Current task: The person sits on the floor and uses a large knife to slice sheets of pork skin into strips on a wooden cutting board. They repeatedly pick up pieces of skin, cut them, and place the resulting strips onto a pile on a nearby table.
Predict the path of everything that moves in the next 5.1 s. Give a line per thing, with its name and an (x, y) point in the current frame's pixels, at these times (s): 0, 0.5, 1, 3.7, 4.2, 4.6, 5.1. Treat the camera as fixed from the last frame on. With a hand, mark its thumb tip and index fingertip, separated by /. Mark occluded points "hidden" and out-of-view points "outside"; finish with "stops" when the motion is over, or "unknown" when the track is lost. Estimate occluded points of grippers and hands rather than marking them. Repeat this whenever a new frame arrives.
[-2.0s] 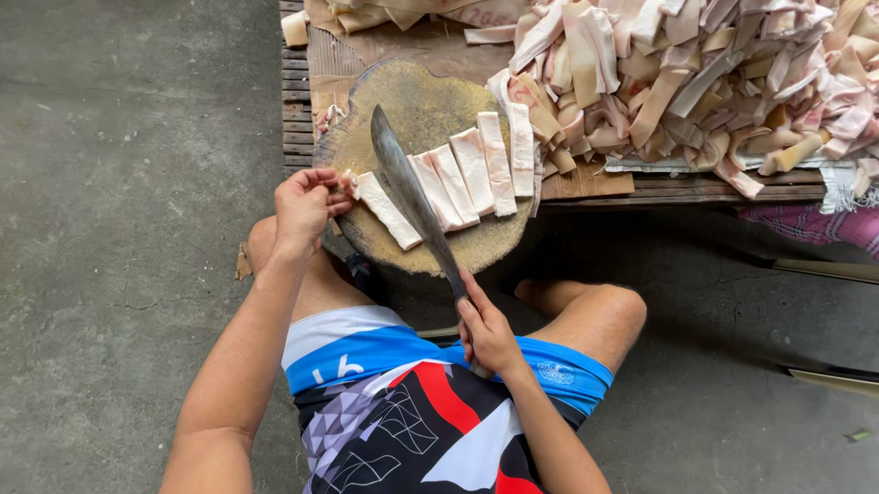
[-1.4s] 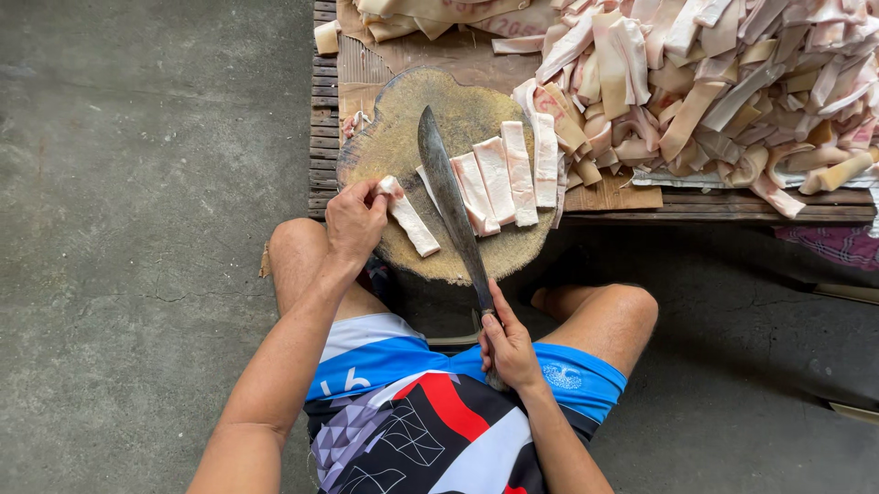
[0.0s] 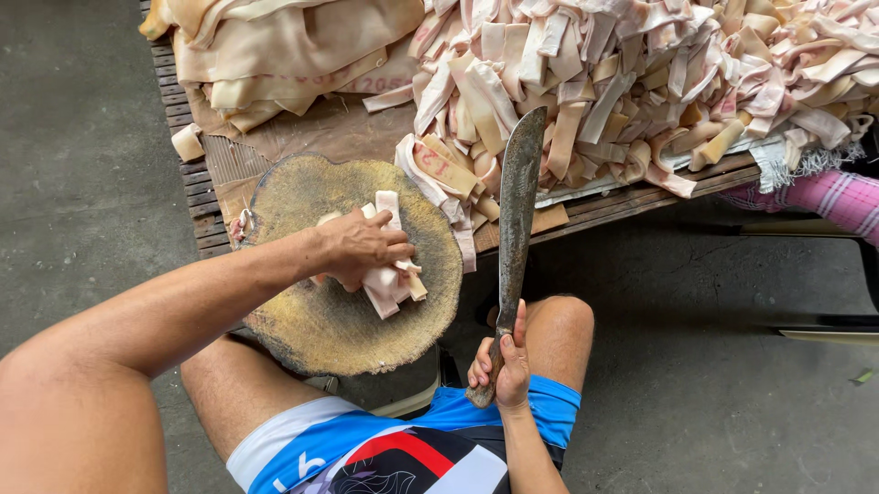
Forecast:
large knife: (514, 247) (530, 248) (630, 231) (660, 248) (435, 259) (412, 285) (405, 267)
bunch of pale pork skin strips: (385, 261) (382, 223) outside hidden hidden hidden hidden
pork skin sheet: hidden hidden hidden (453, 42) (385, 236) (387, 272) (373, 285)
left hand: (348, 293)/(414, 257) (383, 235)/(384, 205) outside outside (302, 320)/(259, 298) (316, 311)/(306, 304) (291, 323)/(292, 312)
right hand: (510, 338)/(522, 302) (520, 337)/(535, 304) (598, 323)/(619, 293) (637, 358)/(657, 312) (469, 349)/(472, 305) (457, 370)/(453, 328) (467, 393)/(467, 340)

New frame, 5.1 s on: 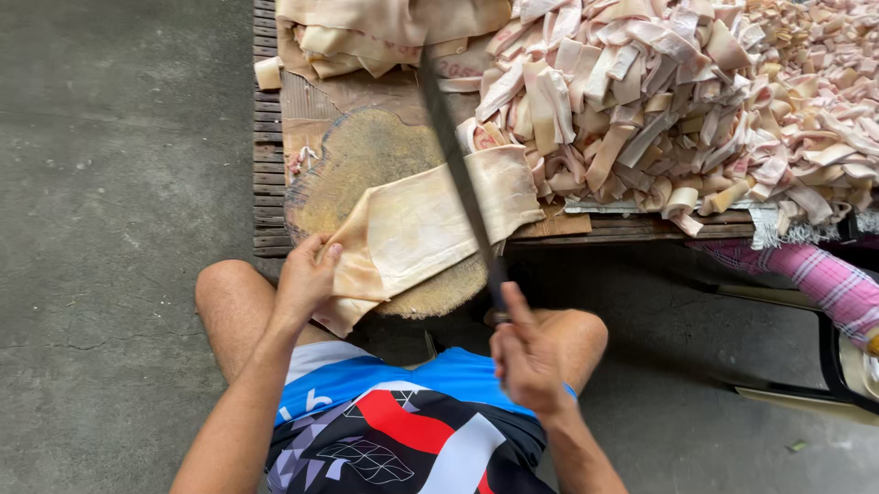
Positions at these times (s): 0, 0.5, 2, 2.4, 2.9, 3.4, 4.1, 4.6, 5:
large knife: (470, 203) (450, 242) (435, 207) (442, 234) (443, 201) (455, 197) (462, 222) (492, 210) (494, 212)
pork skin sheet: (419, 226) (425, 220) (414, 216) (407, 223) (368, 235) (383, 240) (346, 244) (404, 241) (410, 251)
left hand: (338, 241)/(338, 234) (332, 243)/(333, 236) (334, 237)/(336, 231) (336, 230)/(340, 224) (323, 241)/(324, 234) (347, 229)/(349, 228) (321, 212)/(332, 208) (410, 297)/(399, 217) (400, 286)/(391, 237)
right hand: (502, 326)/(510, 281) (475, 328)/(478, 291) (462, 323)/(471, 289) (476, 325)/(478, 286) (465, 311)/(471, 273) (490, 328)/(495, 282) (484, 309)/(489, 277) (486, 294)/(510, 254) (483, 295)/(508, 258)

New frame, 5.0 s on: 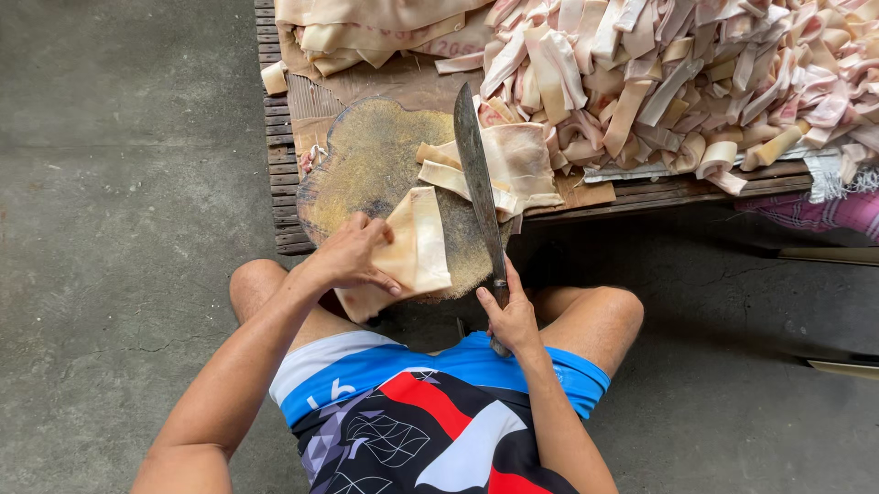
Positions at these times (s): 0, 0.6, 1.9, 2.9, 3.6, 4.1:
large knife: (483, 209) (481, 219) (523, 155) (425, 211) (427, 197) (432, 233)
pork skin sheet: (404, 252) (412, 250) (392, 232) (364, 218) (381, 232) (382, 247)
left hand: (395, 288)/(385, 240) (388, 228)/(398, 210) (340, 206)/(349, 199) (326, 206)/(337, 202) (346, 247)/(340, 233) (337, 254)/(337, 244)
right hand: (479, 291)/(503, 252) (484, 293)/(500, 256) (502, 311)/(517, 281) (465, 306)/(464, 272) (467, 297)/(467, 255) (468, 304)/(469, 268)

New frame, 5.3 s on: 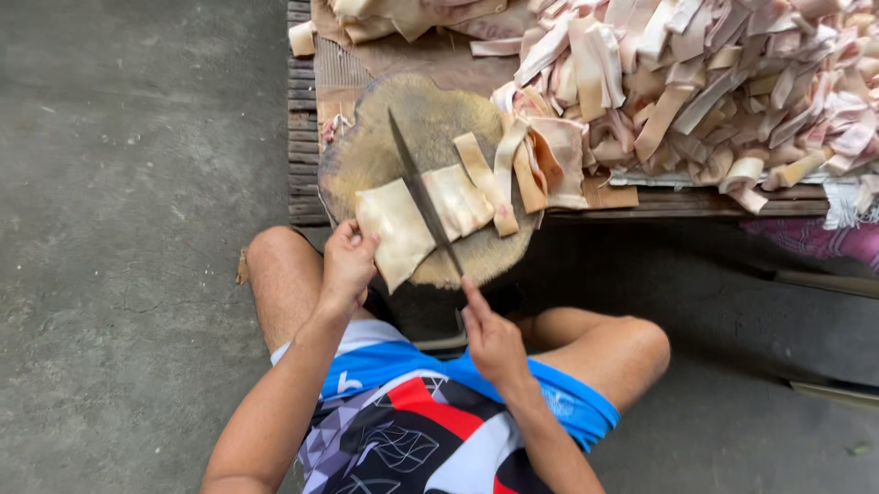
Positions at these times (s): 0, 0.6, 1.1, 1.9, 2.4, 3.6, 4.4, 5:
large knife: (434, 222) (422, 209) (511, 185) (621, 222) (621, 222) (647, 212) (662, 214) (639, 207)
bunch of tan pork skin strips: (504, 167) (504, 167) (504, 167) (561, 166) (569, 146) outside hidden hidden
left hand: (374, 222)/(373, 213) (381, 215)/(384, 219) (377, 211)/(380, 217) (498, 195)/(544, 172) (474, 170)/(505, 152) (652, 7)/outside outside/(657, 3) (557, 121)/(565, 96)
right hand: (464, 303)/(465, 268) (447, 309)/(454, 272) (499, 328)/(528, 291) (586, 304)/(604, 274) (587, 295)/(604, 270) (606, 286)/(622, 260) (617, 287)/(632, 264) (602, 290)/(620, 263)

